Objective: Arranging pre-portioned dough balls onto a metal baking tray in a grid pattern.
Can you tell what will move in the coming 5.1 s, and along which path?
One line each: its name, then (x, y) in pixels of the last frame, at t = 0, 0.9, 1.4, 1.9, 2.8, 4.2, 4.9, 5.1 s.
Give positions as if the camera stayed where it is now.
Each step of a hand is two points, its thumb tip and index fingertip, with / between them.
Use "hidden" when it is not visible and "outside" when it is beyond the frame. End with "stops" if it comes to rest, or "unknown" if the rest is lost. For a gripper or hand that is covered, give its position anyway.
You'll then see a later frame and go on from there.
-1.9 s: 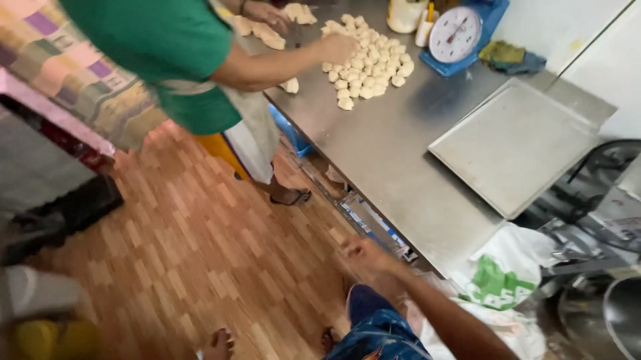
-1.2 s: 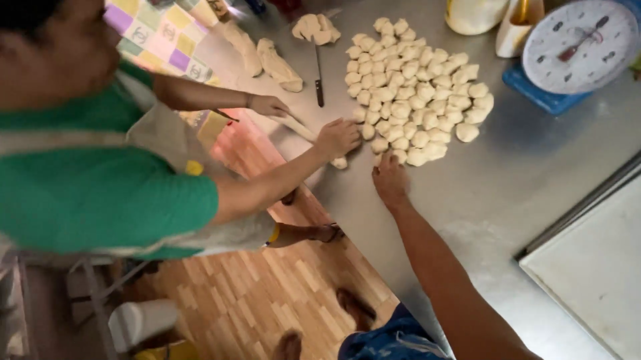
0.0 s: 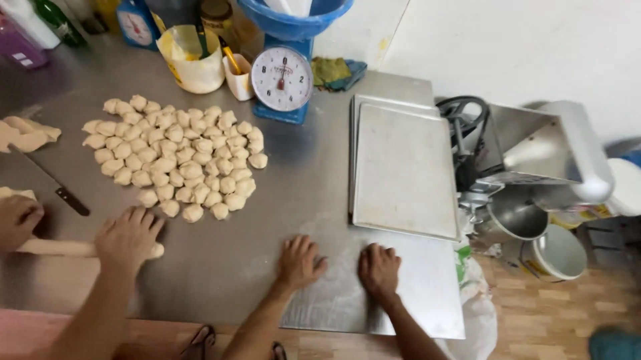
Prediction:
dough ball: hidden hidden hidden hidden hidden (322, 268) (379, 114) (377, 115)
dough ball: hidden hidden hidden hidden hidden (398, 270) (391, 114) (392, 117)
left hand: (324, 260)/(313, 255) (318, 279)/(316, 269) (339, 253)/(334, 248) (328, 244)/(323, 238) (326, 282)/(325, 276) (330, 271)/(322, 259) (384, 118)/(383, 104) (382, 120)/(380, 105)
right hand: (363, 257)/(369, 256) (364, 292)/(361, 281) (366, 257)/(365, 250) (382, 249)/(381, 243) (391, 273)/(392, 268) (398, 274)/(402, 261) (392, 119)/(398, 108) (392, 123)/(398, 110)

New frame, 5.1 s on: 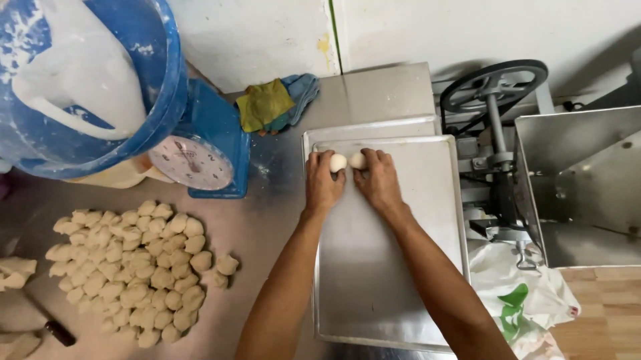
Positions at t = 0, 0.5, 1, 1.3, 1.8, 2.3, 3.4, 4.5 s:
dough ball: hidden hidden hidden hidden (206, 357) outside outside outside
left hand: (342, 174)/(333, 154) (344, 190)/(339, 157) (261, 262)/(245, 247) (227, 276)/(211, 263) outside/(202, 354) outside outside outside
right hand: (357, 174)/(363, 152) (358, 168)/(354, 154) (302, 234)/(294, 218) (220, 253)/(216, 245) outside outside outside outside

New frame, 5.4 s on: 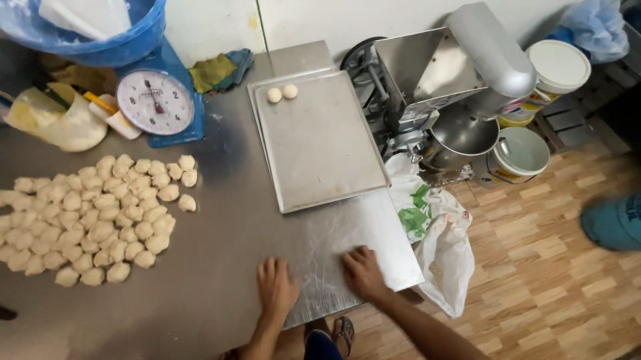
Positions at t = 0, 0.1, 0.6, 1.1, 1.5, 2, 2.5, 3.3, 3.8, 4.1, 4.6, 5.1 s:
dough ball: (268, 287) (270, 286) (276, 281) (274, 219) (320, 89) stops
dough ball: hidden hidden hidden (371, 204) (338, 86) stops
dough ball: hidden hidden hidden hidden hidden hidden hidden (186, 187) (226, 294) (257, 278) (252, 281) (271, 291)
dough ball: hidden hidden hidden hidden hidden hidden hidden (190, 165) (331, 256) hidden hidden hidden
left hand: (288, 276)/(284, 268) (278, 280)/(271, 275) (289, 286)/(274, 264) (281, 225)/(273, 212) (323, 96)/(317, 81) (326, 93)/(317, 73) (301, 158)/(292, 146) (190, 187)/(179, 180) (236, 282)/(222, 286) (266, 268)/(255, 266) (262, 282)/(257, 276) (274, 283)/(273, 272)
right hand: (348, 263)/(344, 259) (362, 250)/(360, 250) (360, 235)/(361, 226) (370, 211)/(376, 203) (336, 93)/(340, 79) (333, 94)/(336, 76) (345, 129)/(344, 116) (186, 170)/(192, 164) (323, 254)/(328, 245) (337, 244)/(351, 239) (357, 252)/(359, 247) (351, 274)/(342, 263)

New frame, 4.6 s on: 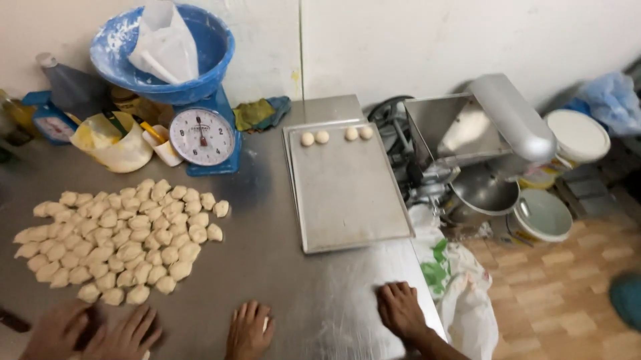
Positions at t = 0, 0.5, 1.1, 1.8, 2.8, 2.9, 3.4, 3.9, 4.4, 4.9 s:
dough ball: (265, 324) (283, 337) hidden hidden hidden (283, 311) (298, 190) (312, 153) stops
dough ball: hidden hidden hidden hidden hidden (372, 302) (355, 181) (327, 151) (326, 149) (327, 145)
left hand: (275, 327)/(271, 319) (287, 329)/(287, 317) (295, 342)/(293, 329) (281, 303)/(276, 301) (300, 308)/(288, 292) (292, 319)/(279, 296) (301, 194)/(294, 187) (317, 157)/(307, 145) (317, 153)/(309, 142) (318, 154)/(305, 139)
right hand: (378, 306)/(380, 301) (370, 330)/(362, 316) (378, 328)/(371, 319) (366, 293)/(365, 288) (353, 306)/(353, 287) (359, 310)/(362, 285) (348, 185)/(354, 172) (323, 156)/(327, 141) (324, 154)/(327, 141) (331, 151)/(336, 135)

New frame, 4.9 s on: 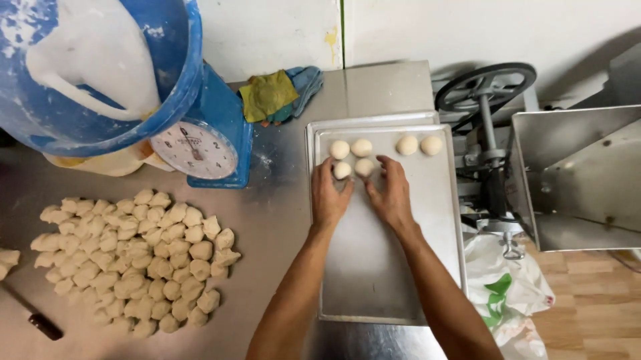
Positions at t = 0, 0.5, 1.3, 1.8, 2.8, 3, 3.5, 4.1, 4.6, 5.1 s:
dough ball: hidden hidden outside hidden hidden hidden hidden hidden hidden (352, 265)
dough ball: hidden hidden outside hidden hidden hidden hidden hidden hidden (429, 247)
left hand: (348, 180)/(331, 158) (232, 265)/(233, 253) outside outside outside outside outside outside outside (358, 273)/(353, 258)
right hand: (367, 182)/(379, 157) (293, 254)/(285, 238) outside outside outside outside outside outside outside (420, 255)/(426, 234)

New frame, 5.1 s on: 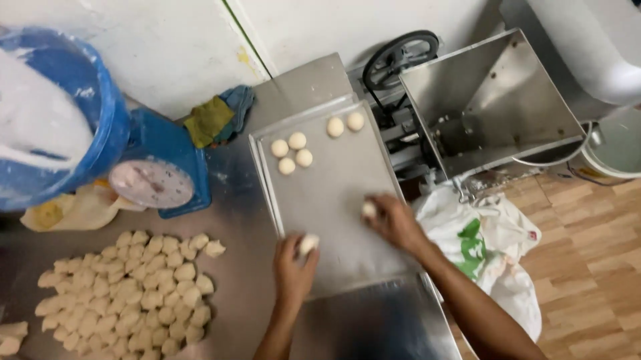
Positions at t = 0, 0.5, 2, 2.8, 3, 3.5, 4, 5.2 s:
dough ball: (307, 244) (343, 142) (340, 147) stops
dough ball: (370, 209) (361, 136) (359, 140) stops
dough ball: hidden hidden hidden (218, 245) (246, 323) hidden hidden hidden
left hand: (314, 250)/(306, 237) (351, 149)/(342, 131) (273, 316)/(253, 305) (269, 339)/(250, 326) (258, 339)/(248, 323) outside (311, 349)/(304, 347) (296, 334)/(292, 334)
right hand: (365, 220)/(367, 200) (357, 145)/(362, 128) (292, 268)/(281, 257) (222, 256)/(219, 242) (254, 327)/(240, 315) outside (334, 346)/(341, 339) (369, 318)/(367, 309)

